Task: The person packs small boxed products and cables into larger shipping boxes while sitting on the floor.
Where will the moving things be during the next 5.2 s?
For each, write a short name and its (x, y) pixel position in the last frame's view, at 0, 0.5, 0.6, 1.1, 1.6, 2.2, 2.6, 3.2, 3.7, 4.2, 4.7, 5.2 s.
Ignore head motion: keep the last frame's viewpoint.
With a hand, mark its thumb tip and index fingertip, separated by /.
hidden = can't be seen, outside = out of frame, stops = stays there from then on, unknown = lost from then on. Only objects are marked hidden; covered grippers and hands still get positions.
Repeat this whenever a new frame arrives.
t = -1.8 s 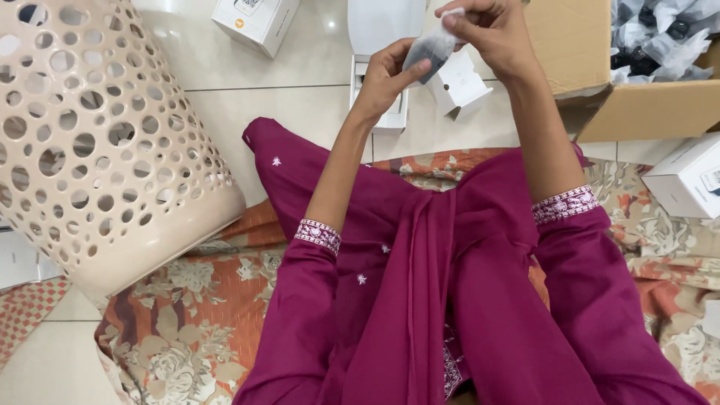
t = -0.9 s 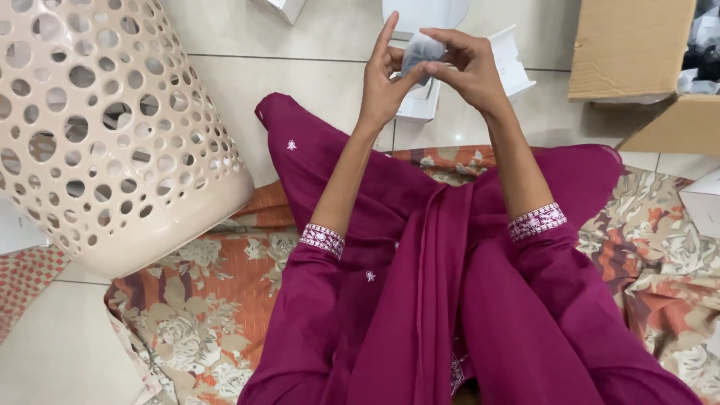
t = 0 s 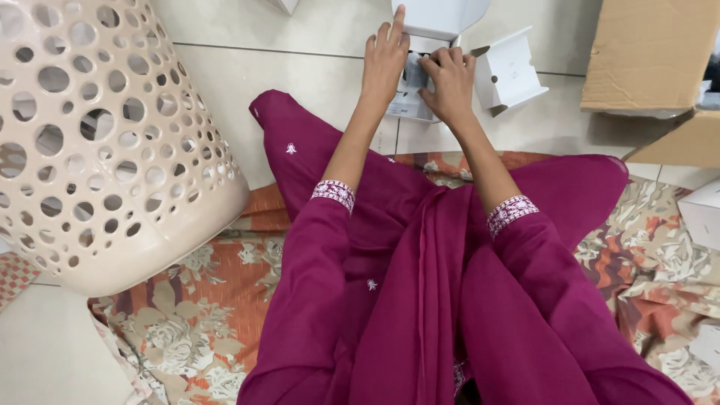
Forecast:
plastic-wrapped black adapter: (415, 71) (414, 70) (415, 69) (417, 66) (418, 59) (420, 63) (404, 54) hidden hidden hidden hidden hidden
white folded cardboard insert: (510, 72) (510, 72) (510, 72) (510, 72) (510, 72) (510, 72) (506, 65) (433, 56) (417, 48) (419, 51) (417, 68) (413, 60)
left hand: (397, 52)/(400, 43) (391, 60)/(401, 37) (390, 61)/(401, 37) (389, 61)/(399, 39) (392, 59)/(392, 57) (392, 63)/(401, 51) (462, 62)/(484, 39) (396, 85)/(406, 14) (391, 85)/(391, 12) (392, 87)/(392, 3) (396, 87)/(391, 47) (396, 90)/(382, 35)
right hand: (421, 92)/(419, 62) (425, 89)/(420, 62) (424, 85)/(421, 57) (422, 81)/(424, 53) (423, 73)/(424, 60) (427, 79)/(435, 53) (484, 94)/(538, 33) (452, 87)/(457, 14) (445, 78)/(434, 7) (447, 77)/(444, 24) (435, 89)/(444, 41) (437, 81)/(450, 49)

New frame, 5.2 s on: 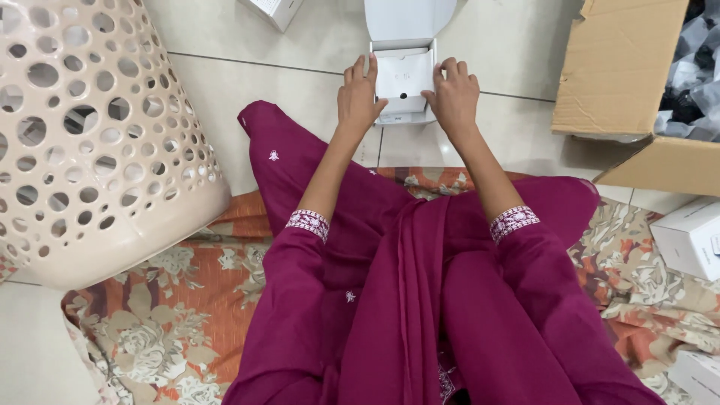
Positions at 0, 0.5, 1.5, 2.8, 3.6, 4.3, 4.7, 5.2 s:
white product box with QR picture: (403, 83) (410, 79) (412, 92) (425, 86) (409, 89) (437, 86) stops
white folded cardboard insert: (402, 77) (404, 67) hidden hidden hidden (426, 78) hidden hidden
left hand: (385, 105)/(373, 53) (398, 120)/(369, 58) (366, 101)/(368, 84) (379, 82)/(382, 75) (370, 103)/(370, 103) (395, 64)/(386, 78) (394, 82)/(395, 83) (386, 85)/(387, 83)
right hand: (424, 98)/(437, 69) (422, 92)/(428, 31) (436, 93)/(445, 94) (450, 85)/(463, 41) (431, 105)/(450, 71) (459, 61)/(456, 68) (460, 79)/(459, 78) (452, 93)/(456, 93)

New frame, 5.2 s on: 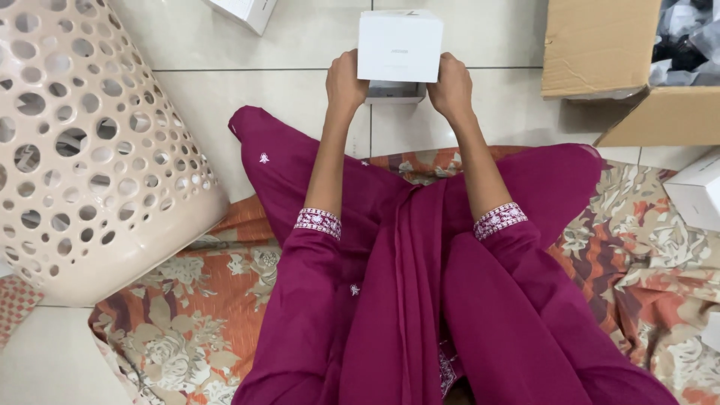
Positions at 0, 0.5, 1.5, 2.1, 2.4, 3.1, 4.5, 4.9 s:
white product box with QR picture: (398, 58) (398, 61) (411, 58) (407, 49) (404, 51) (404, 59) (670, 42) outside
left hand: (363, 70)/(364, 67) (388, 101)/(338, 38) (375, 26)/(375, 52) (372, 25)/(372, 49) (370, 22)/(367, 51) (386, 51)/(350, 27) (667, 21)/outside outside
right hand: (432, 69)/(436, 69) (416, 103)/(446, 36) (444, 22)/(447, 25) (440, 23)/(440, 38) (432, 25)/(436, 42) (427, 37)/(445, 1) outside/(693, 40) outside

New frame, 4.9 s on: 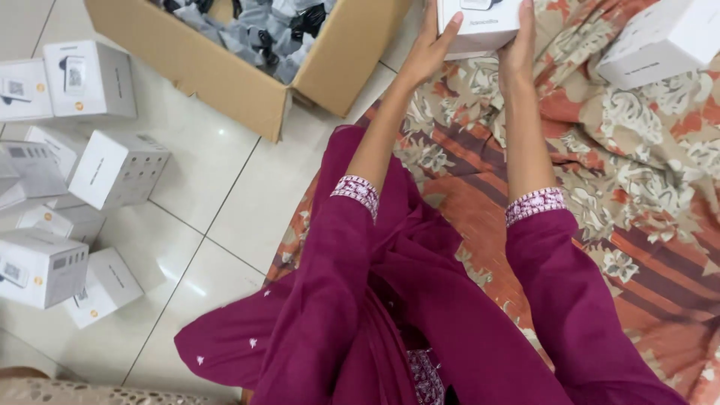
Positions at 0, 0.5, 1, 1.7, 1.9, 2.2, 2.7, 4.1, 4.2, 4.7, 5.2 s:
white product box with QR picture: (118, 169) (118, 169) (172, 184) (217, 179) (203, 206) (195, 217) (192, 227) (195, 244) (201, 245) (198, 245) (189, 252)
white folded cardboard insert: hidden hidden hidden hidden hidden hidden hidden (211, 231) (211, 231) (211, 234) (187, 174)
left hand: (459, 19)/outside (327, 71)/(330, 52) (198, 237)/(196, 228) (220, 195)/(214, 191) (211, 224)/(207, 219) (198, 230)/(208, 226) (191, 255)/(213, 228) (215, 239)/(187, 241) (214, 244)/(192, 240) (205, 253)/(199, 241) (208, 247)/(191, 245)
right hand: (532, 6)/outside (322, 22)/outside (191, 184)/(163, 161) (231, 184)/(230, 144) (225, 192)/(214, 163) (246, 231)/(195, 225) (232, 240)/(197, 240) unknown

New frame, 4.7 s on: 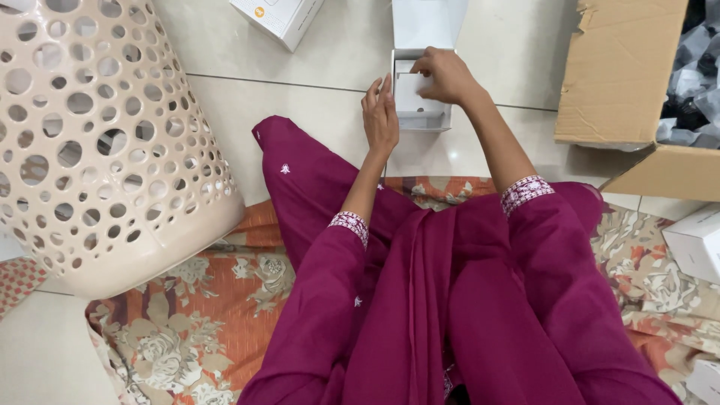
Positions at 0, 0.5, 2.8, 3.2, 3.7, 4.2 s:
white folded cardboard insert: (416, 90) (477, 33) (507, 50) stops
coiled black cable: hidden hidden (616, 3) (422, 56) (419, 70) (419, 70)
left hand: (390, 92)/(389, 75) (399, 92)/(389, 72) (597, 13)/outside (414, 66)/(399, 40) (405, 85)/(400, 50) (522, 85)/(539, 51)
right hand: (423, 96)/(416, 63) (502, 10)/(503, 19) (610, 15)/(621, 11) (428, 67)/(427, 54) (448, 64)/(443, 38) (544, 68)/(564, 29)

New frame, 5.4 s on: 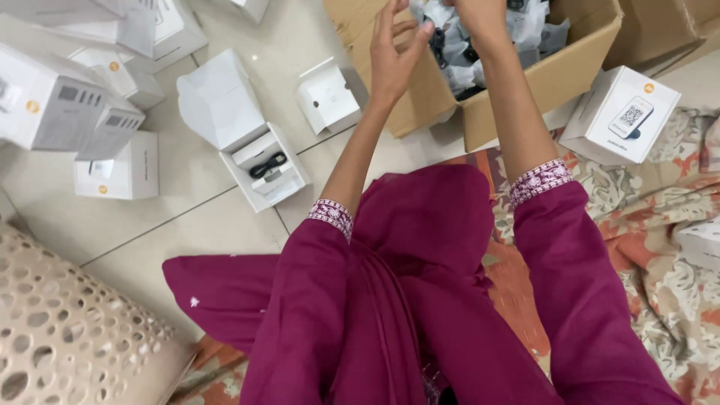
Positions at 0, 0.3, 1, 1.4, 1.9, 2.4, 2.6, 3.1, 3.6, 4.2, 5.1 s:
white folded cardboard insert: (327, 98) (327, 98) (327, 98) (327, 98) (327, 98) (327, 98) (327, 98) (327, 98) (327, 98) (327, 98) (350, 118)
coiled black cable: (268, 166) (268, 166) (268, 166) (268, 166) (272, 175) (276, 181) (275, 182) (278, 171) (280, 168) (280, 168) (257, 178)
plastic-wrapped black adapter: hidden (345, 53) (269, 169) (265, 166) (286, 182) (287, 178) (285, 177) (280, 174) (280, 175) (283, 168) (270, 171)
left hand: (430, 30)/outside (348, 74)/(357, 64) (274, 179)/(252, 155) (266, 163)/(268, 159) (279, 192)/(264, 172) (286, 186)/(286, 180) (286, 187)/(286, 183) (283, 179)/(286, 179) (286, 178)/(289, 178) (285, 177)/(274, 162) (349, 101)/(317, 77)

